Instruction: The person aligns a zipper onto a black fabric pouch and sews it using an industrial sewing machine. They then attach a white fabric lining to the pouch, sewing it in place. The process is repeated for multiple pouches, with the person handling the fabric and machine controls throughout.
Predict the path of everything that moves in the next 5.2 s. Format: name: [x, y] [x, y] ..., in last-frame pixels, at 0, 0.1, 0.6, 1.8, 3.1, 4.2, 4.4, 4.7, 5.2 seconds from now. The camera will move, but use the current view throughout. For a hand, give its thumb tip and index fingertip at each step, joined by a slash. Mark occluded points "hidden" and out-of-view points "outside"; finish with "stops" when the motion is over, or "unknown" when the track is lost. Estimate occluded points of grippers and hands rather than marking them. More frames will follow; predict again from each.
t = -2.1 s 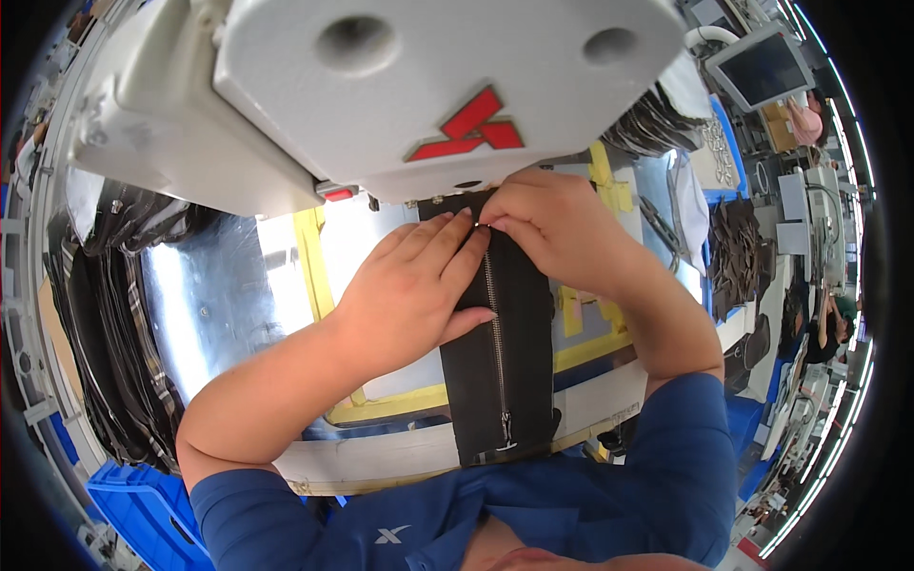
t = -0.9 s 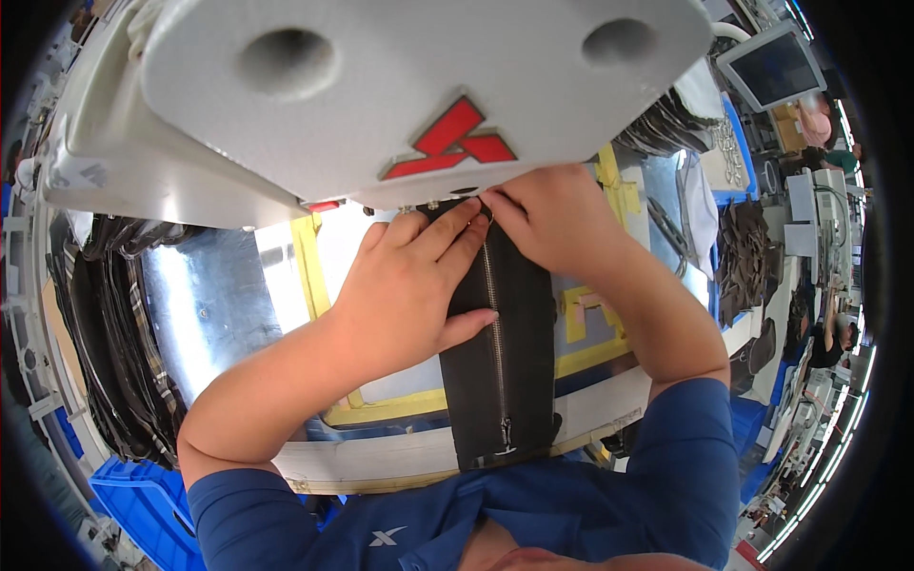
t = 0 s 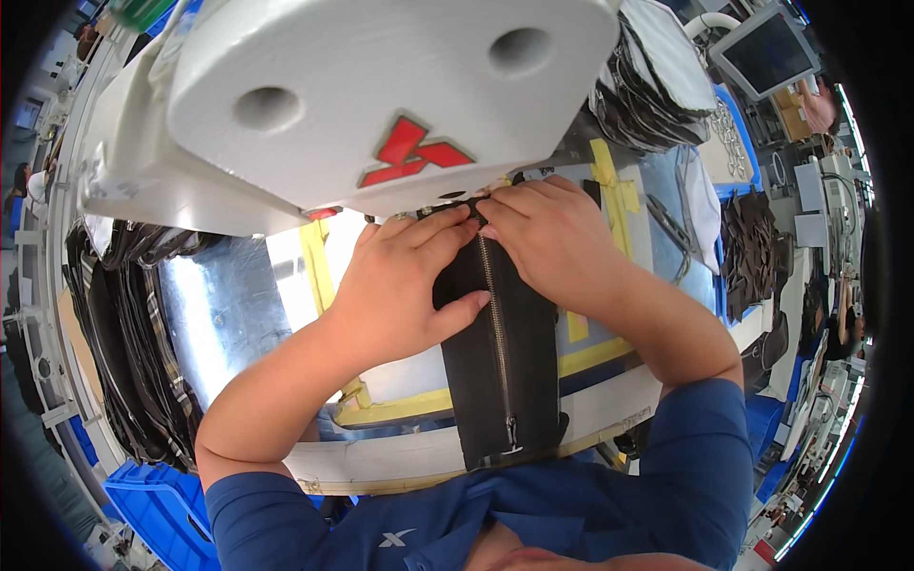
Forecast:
long black zippered fabric panel: [498, 335] [495, 334] [463, 335] [464, 342] [469, 354] [464, 333] [460, 332] [476, 405] [476, 405]
small black pouch with white lining: hidden hidden hidden hidden hidden [106, 183] [93, 198] [341, 345] [456, 314]
left hand: [471, 300]/[465, 228] [468, 296]/[460, 226] [452, 283]/[434, 224] [466, 309]/[430, 217] [474, 328]/[429, 219] [125, 214]/[118, 210] [88, 237]/[85, 237] [358, 424]/[363, 425] [427, 275]/[414, 240]
right hand: [506, 231]/[491, 207] [498, 229]/[484, 206] [471, 230]/[466, 216] [457, 279]/[454, 209] unknown

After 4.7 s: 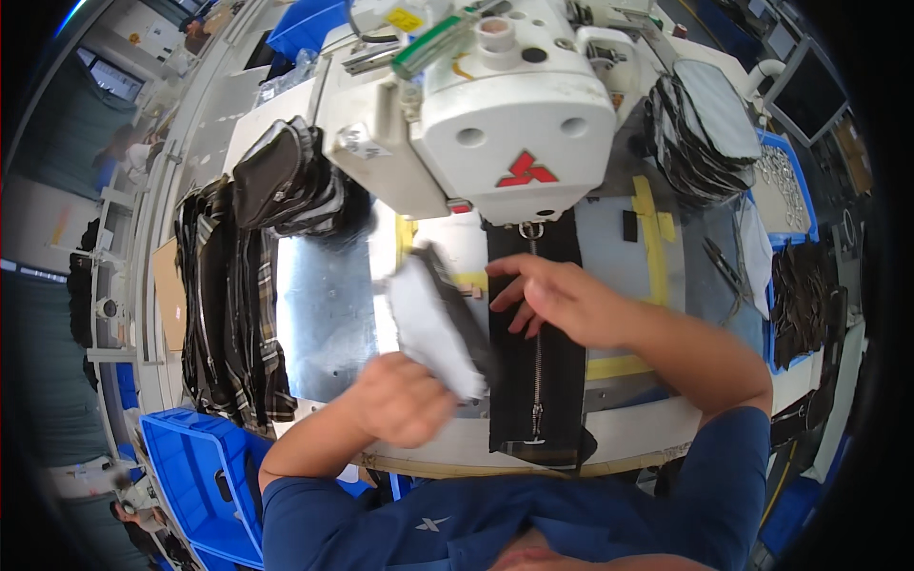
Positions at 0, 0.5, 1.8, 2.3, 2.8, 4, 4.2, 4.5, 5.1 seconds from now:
small black pouch with white lining: [440, 321] [535, 318] [530, 325] [531, 327] [530, 328] [532, 286] stops
left hand: [436, 391]/[442, 389] [517, 284]/[511, 254] [513, 277]/[516, 266] [515, 281]/[521, 270] [514, 281]/[518, 269] [487, 230]/[488, 212] stops
right hand: [507, 309]/[498, 278] [568, 278]/[568, 264] [547, 278]/[544, 266] [543, 278]/[541, 269] [539, 276]/[544, 271] [542, 213]/[557, 215] [542, 214]/[556, 215] [544, 214]/[557, 213] [551, 213]/[564, 214]

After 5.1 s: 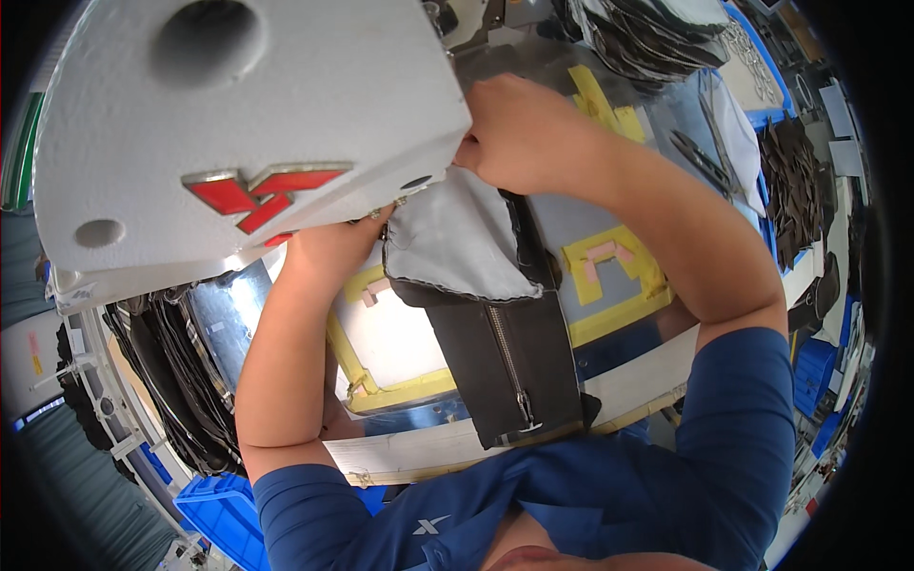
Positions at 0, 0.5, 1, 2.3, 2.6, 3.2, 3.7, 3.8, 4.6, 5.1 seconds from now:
long black zippered fabric panel: [498, 335] [498, 335] [498, 335] [498, 335] [498, 335] [498, 335] [498, 335] [498, 335] [498, 335] [535, 336]
small black pouch with white lining: [463, 243] [465, 242] [472, 244] [483, 239] [479, 237] [478, 238] [466, 246] [464, 242] [472, 213] [496, 204]
left hand: [390, 194]/[382, 173] [387, 202]/[378, 176] [392, 200]/[377, 174] [481, 305]/[462, 228] [474, 313]/[450, 236] [469, 322]/[447, 240] [461, 330]/[443, 242] [461, 329]/[445, 239] [474, 298]/[478, 230] [503, 276]/[491, 251]
right hand: [461, 150]/[480, 144] [464, 144]/[480, 138] [469, 148]/[488, 142] [471, 151]/[455, 135] [468, 165]/[458, 142] [469, 167]/[463, 147] [453, 163]/[438, 145] [457, 156]/[454, 147] [474, 148]/[480, 142] [508, 148]/[518, 133]

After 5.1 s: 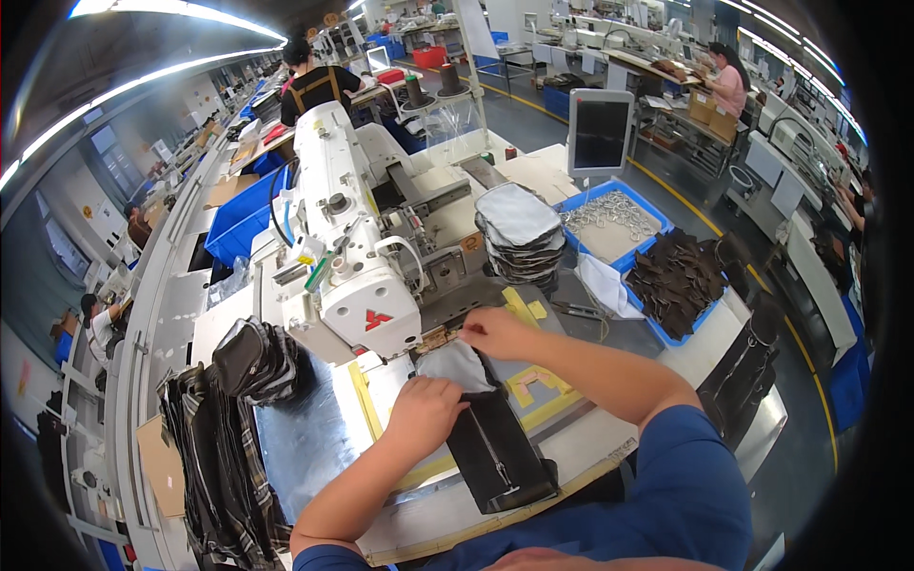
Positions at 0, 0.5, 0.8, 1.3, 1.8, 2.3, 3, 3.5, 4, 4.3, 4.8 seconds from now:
long black zippered fabric panel: [483, 435] [434, 477] [470, 507] [401, 358] [356, 377] [408, 384] [432, 394] [467, 378] [442, 385] stops
small black pouch with white lining: [456, 370] [320, 447] [336, 457] [446, 505] [466, 489] [473, 508] [459, 489] [467, 478] stops
left hand: [461, 405]/[451, 390] [286, 409]/[261, 395] [468, 505]/[471, 480] [382, 360]/[376, 317] [312, 369]/[307, 321] [382, 356]/[379, 333] [440, 406]/[428, 368] [452, 435]/[456, 407] [436, 431]/[436, 423] [437, 441]/[454, 437] [439, 448]/[451, 444]
right hand: [461, 340]/[470, 333] [495, 482]/[501, 475] [516, 465]/[499, 472] [482, 491]/[443, 461] [479, 479]/[468, 466] [478, 489]/[459, 472] [437, 371]/[423, 352] [461, 416]/[443, 375] [446, 410]/[431, 375] [448, 419]/[429, 385] [438, 412]/[430, 384]

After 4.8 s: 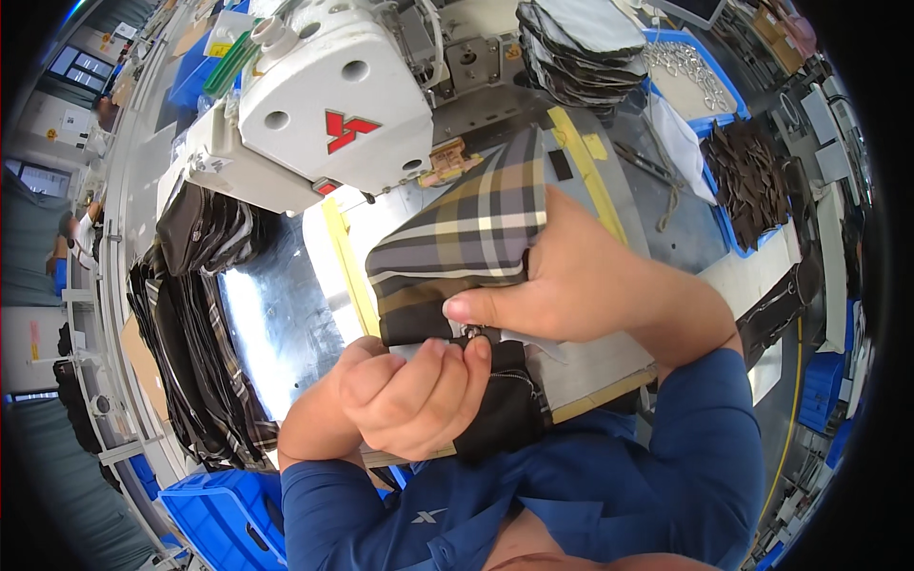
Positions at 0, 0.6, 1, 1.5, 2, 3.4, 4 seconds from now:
long black zippered fabric panel: [457, 250] [431, 276] [432, 304] [435, 298] [453, 322] [441, 300] [478, 302]
small black pouch with white lining: [501, 414] [487, 417] [496, 417] [481, 419] [471, 429] [471, 438] [474, 420]
left hand: [452, 353]/[472, 353] [439, 335]/[445, 349] [462, 361]/[466, 377] [452, 349]/[445, 352] [419, 385]/[422, 350] [464, 389]/[472, 368] [467, 339]/[480, 317]
right hand: [457, 302]/[444, 248] [504, 294]/[469, 264] [509, 318]/[481, 311] [492, 336]/[475, 315] [515, 368]/[499, 352] [508, 379]/[496, 366] [498, 360]/[488, 345]

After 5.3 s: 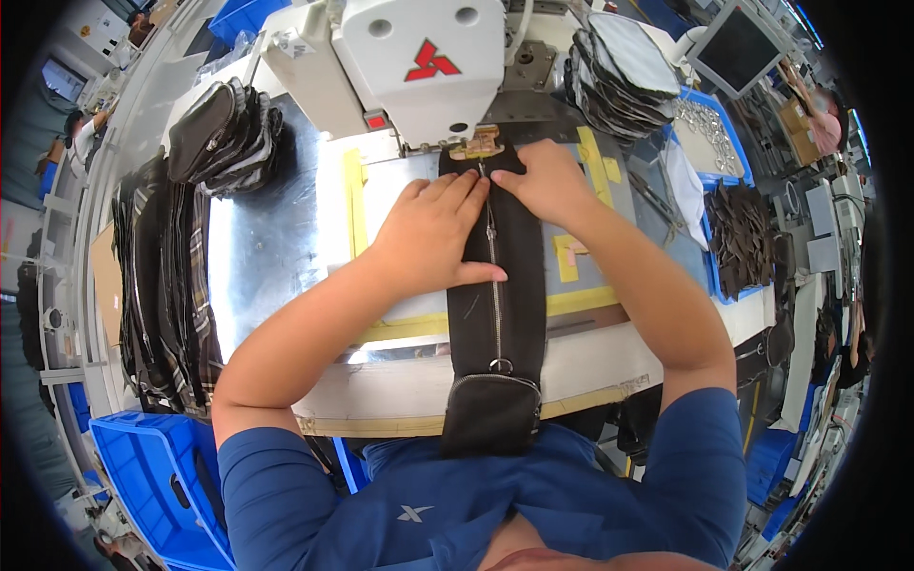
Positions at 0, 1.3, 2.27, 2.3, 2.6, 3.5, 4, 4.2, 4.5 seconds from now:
small black pouch with white lining: [491, 414] [488, 382] [486, 387] [485, 388] [483, 385] [479, 373] stops
small black fabric tab: [577, 175] [577, 175] [576, 178] [575, 177] [574, 176] [542, 172] [521, 153] [497, 167] [485, 177]
left hand: [495, 274]/[478, 179] [497, 293]/[483, 191] [500, 278]/[483, 185] [500, 278]/[483, 185] [501, 278]/[483, 187] [502, 267]/[488, 183] [405, 218]/[392, 209] [482, 264]/[475, 219] [496, 286]/[494, 226]
right hand: [494, 175]/[523, 174] [492, 262]/[495, 198] [582, 193]/[582, 170] [579, 192]/[579, 168] [586, 191]/[596, 176] [551, 179]/[538, 165] [525, 167]/[527, 157] [509, 176]/[507, 164] [509, 200]/[497, 185]

